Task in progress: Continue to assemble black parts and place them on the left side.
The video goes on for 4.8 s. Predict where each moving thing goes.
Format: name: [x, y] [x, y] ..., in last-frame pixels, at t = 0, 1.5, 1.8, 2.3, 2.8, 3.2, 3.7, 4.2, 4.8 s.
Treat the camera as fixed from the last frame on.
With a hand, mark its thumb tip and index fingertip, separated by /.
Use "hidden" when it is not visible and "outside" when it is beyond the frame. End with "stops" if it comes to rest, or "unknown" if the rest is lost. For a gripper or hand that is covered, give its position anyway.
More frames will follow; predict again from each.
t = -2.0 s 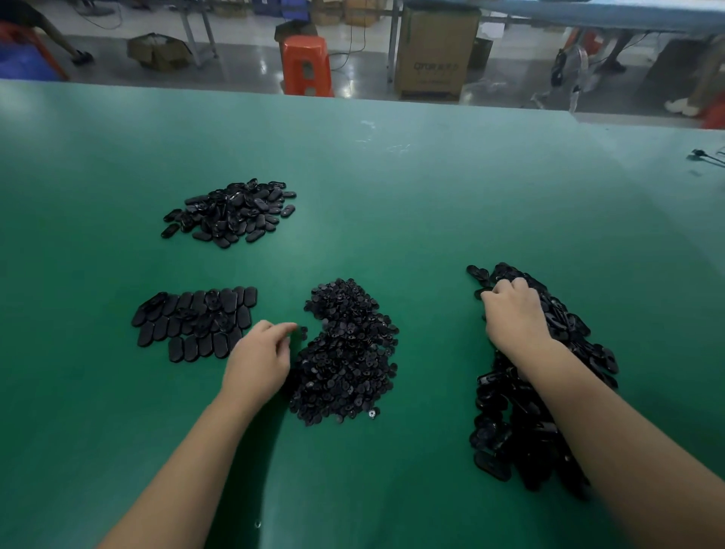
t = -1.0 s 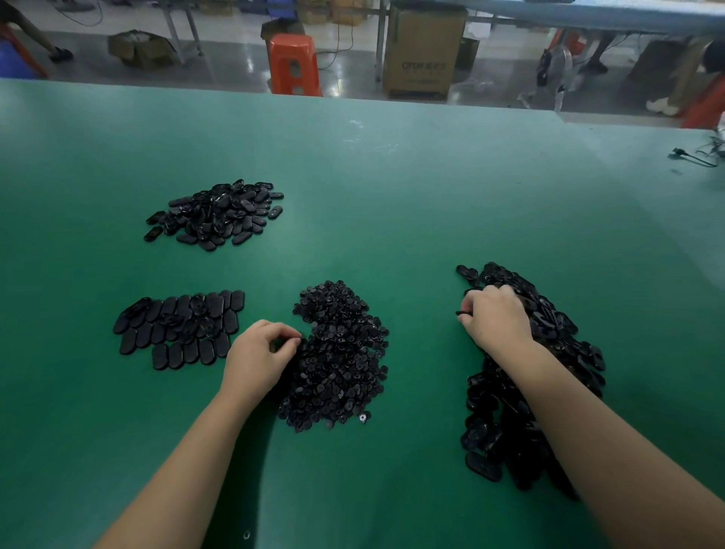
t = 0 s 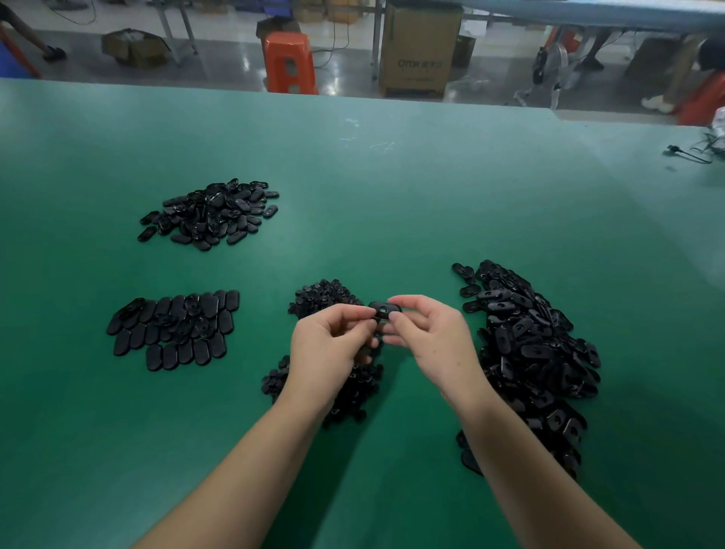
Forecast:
black oval plastic shell: [386, 309] [386, 327] [387, 327] [387, 330] [390, 333] [388, 336] [386, 336] [384, 332] [388, 329]
left hand: [370, 325]/[376, 318] [372, 335]/[377, 333] [376, 333]/[375, 335] [374, 334]/[377, 336] [377, 339]/[379, 343] [373, 340]/[376, 345] [370, 340]/[368, 346] [373, 337]/[373, 340] [373, 334]/[374, 339]
right hand: [393, 318]/[387, 307] [385, 332]/[380, 326] [387, 332]/[377, 325] [388, 336]/[377, 327] [384, 340]/[378, 331] [384, 343]/[375, 335] [381, 343]/[373, 337] [383, 338]/[375, 334] [388, 343]/[378, 332]

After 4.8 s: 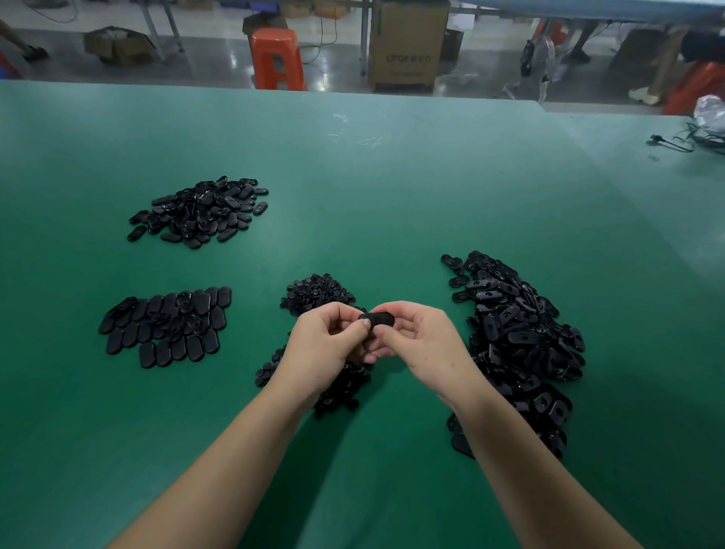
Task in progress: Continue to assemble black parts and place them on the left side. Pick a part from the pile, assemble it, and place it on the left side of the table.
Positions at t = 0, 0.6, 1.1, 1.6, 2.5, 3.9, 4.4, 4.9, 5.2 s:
black oval plastic shell: [377, 319] [377, 318] [378, 320] [371, 320] [373, 320] [373, 322] [374, 328] [361, 337] [321, 333]
left hand: [363, 324]/[364, 329] [364, 322]/[369, 319] [367, 325]/[371, 319] [370, 325]/[367, 323] [359, 318]/[368, 315] [361, 326]/[360, 331] [357, 332]/[361, 336] [358, 347]/[356, 332] [315, 325]/[312, 326]

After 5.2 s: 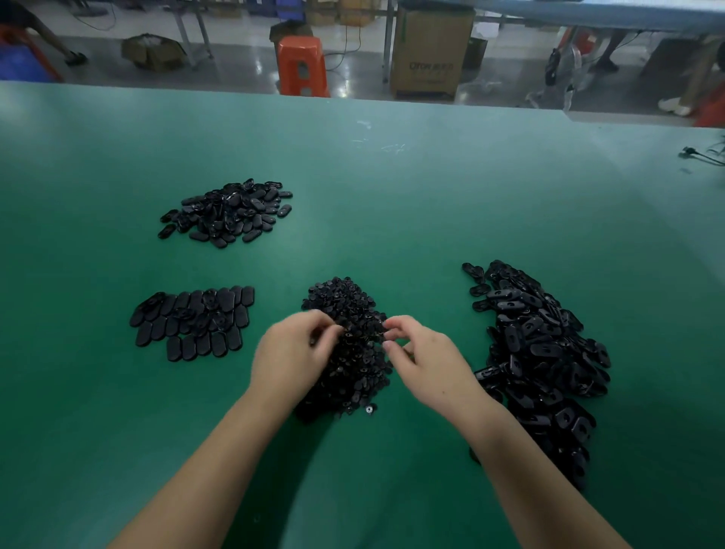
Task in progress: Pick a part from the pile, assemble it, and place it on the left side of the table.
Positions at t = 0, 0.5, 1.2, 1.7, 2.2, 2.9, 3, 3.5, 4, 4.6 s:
black oval plastic shell: [342, 336] [281, 328] [202, 317] stops
black oval plastic shell: hidden hidden [442, 324] [430, 317] [414, 332] [411, 333] [411, 332] [411, 331] [422, 323] [425, 328]
small black plastic insert: hidden hidden hidden hidden hidden [305, 322] [303, 326] [299, 324] [414, 320] hidden
left hand: [337, 328]/[334, 328] [211, 326]/[202, 309] [298, 330]/[309, 323] [309, 337]/[312, 331] [301, 330]/[301, 336] [296, 328]/[304, 319] [298, 330]/[302, 321] [297, 325]/[302, 328] [407, 319]/[412, 325] [407, 325]/[413, 327]
right hand: [386, 339]/[383, 323] [471, 314]/[478, 298] [449, 324]/[445, 302] [429, 319]/[429, 307] [411, 340]/[414, 316] [420, 333]/[418, 333] [421, 334]/[419, 334] [422, 332]/[415, 319] [427, 328]/[425, 331] [428, 330]/[425, 332]

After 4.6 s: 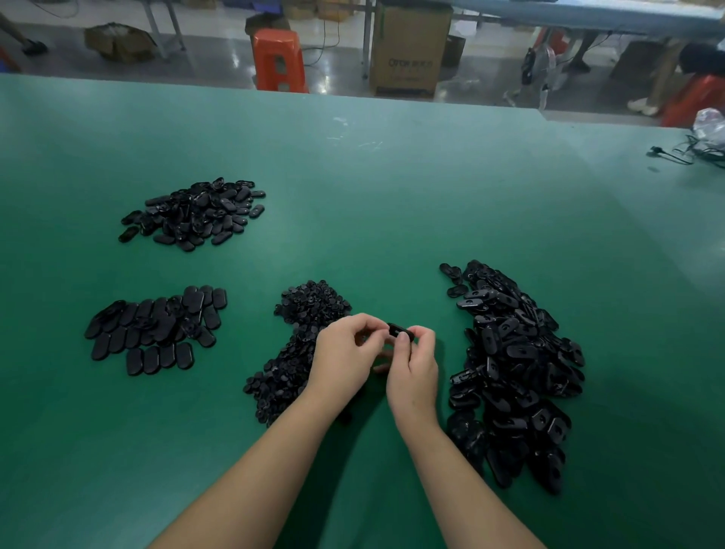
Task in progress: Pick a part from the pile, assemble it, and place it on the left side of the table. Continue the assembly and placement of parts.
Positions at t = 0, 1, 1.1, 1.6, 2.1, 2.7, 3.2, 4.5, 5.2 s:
black oval plastic shell: [400, 333] [390, 335] [390, 335] [387, 334] [389, 338] [397, 338] [392, 339] [195, 302] [195, 302]
left hand: [382, 331]/[388, 332] [376, 334]/[383, 336] [377, 333]/[384, 335] [386, 335]/[380, 320] [381, 342]/[379, 342] [390, 337]/[385, 341] [386, 341]/[387, 341] [271, 329]/[274, 326] [269, 323]/[276, 315]
right hand: [403, 334]/[400, 337] [397, 338]/[387, 326] [396, 339]/[386, 327] [397, 340]/[384, 331] [393, 338]/[383, 337] [397, 339]/[389, 336] [399, 339]/[390, 334] [380, 338]/[374, 351] [456, 308]/[471, 302]

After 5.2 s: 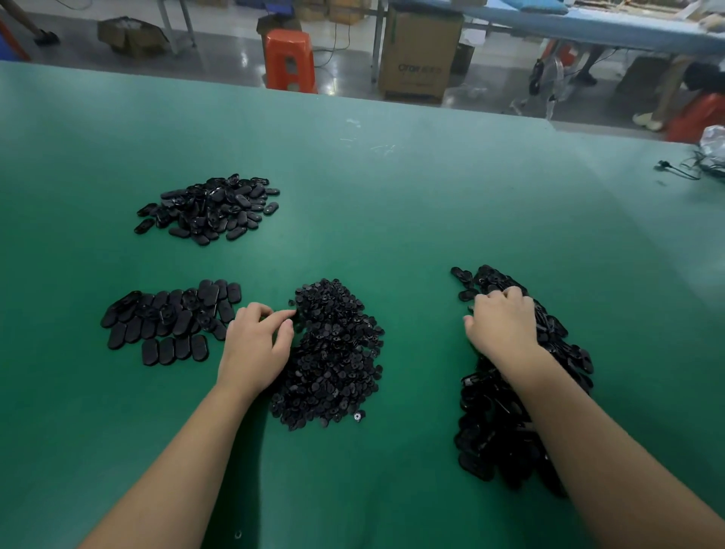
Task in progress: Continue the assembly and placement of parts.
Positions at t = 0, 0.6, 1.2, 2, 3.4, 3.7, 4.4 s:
black oval plastic shell: hidden [450, 317] [416, 314] [411, 330] [405, 337] stops
small black plastic insert: hidden [295, 327] [289, 325] [281, 319] hidden hidden hidden
left hand: [285, 319]/[290, 311] [289, 328]/[291, 326] [284, 328]/[284, 325] [279, 319]/[279, 323] [396, 335]/[399, 336] stops
right hand: [469, 311]/[484, 306] [455, 321]/[449, 312] [416, 322]/[415, 301] [413, 338]/[416, 318] [414, 343]/[402, 329] [416, 342]/[407, 328] [417, 341]/[408, 326]

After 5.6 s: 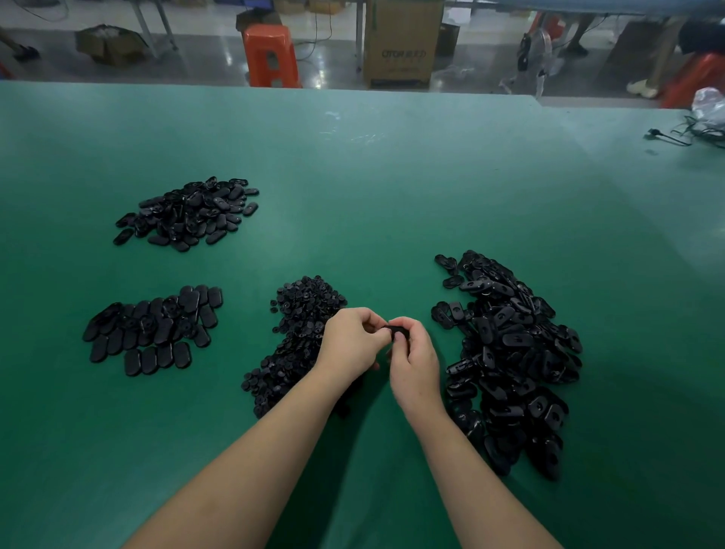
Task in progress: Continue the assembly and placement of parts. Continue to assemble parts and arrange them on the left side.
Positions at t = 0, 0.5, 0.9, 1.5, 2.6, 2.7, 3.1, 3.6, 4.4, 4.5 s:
black oval plastic shell: [397, 332] [401, 327] [403, 330] [392, 337] [171, 310] stops
black oval plastic shell: [444, 315] [444, 315] [444, 315] [444, 315] [444, 315] [444, 315] [444, 315] [440, 314] [383, 323] [379, 327]
left hand: [386, 332]/[388, 334] [388, 327]/[390, 330] [391, 328]/[395, 326] [382, 335]/[381, 328] [256, 314]/[266, 300] [258, 316]/[274, 303] [269, 321]/[268, 324] stops
right hand: [398, 334]/[389, 326] [400, 329]/[397, 319] [404, 332]/[399, 328] [403, 329]/[399, 323] [392, 333]/[386, 331] [391, 334]/[386, 333] [394, 325]/[387, 327] [439, 315]/[448, 310] [395, 326]/[385, 322] [392, 330]/[381, 323]

